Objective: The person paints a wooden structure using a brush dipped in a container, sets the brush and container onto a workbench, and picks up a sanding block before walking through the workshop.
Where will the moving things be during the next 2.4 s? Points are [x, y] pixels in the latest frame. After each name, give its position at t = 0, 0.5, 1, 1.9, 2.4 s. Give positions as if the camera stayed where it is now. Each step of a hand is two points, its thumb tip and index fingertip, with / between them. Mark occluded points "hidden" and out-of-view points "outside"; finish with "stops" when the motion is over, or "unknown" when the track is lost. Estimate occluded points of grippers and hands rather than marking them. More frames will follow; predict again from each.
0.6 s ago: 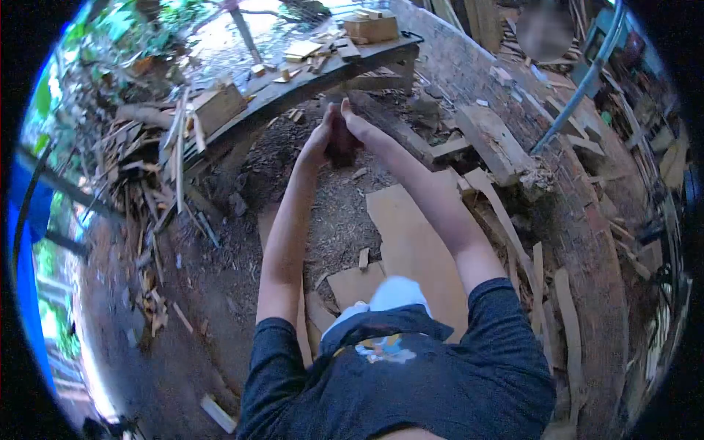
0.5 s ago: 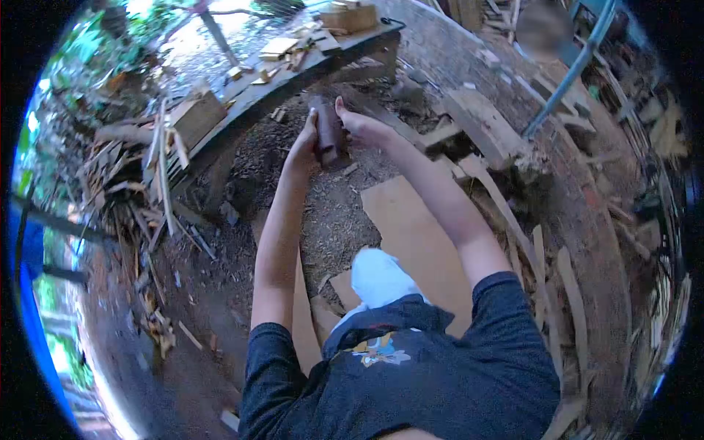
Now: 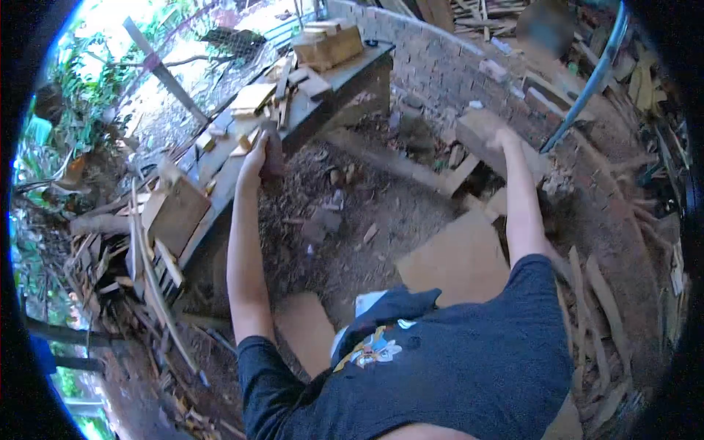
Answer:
dark reddish-brown sanding block: [272, 157] [338, 55] [377, 14] outside outside
left hand: [266, 119]/[279, 137] [348, 48]/[336, 53] [385, 13]/[373, 14] outside outside
right hand: [485, 130]/[494, 121] [416, 53]/[424, 49] [491, 55]/[498, 64] [447, 12]/[449, 14] outside/[395, 1]

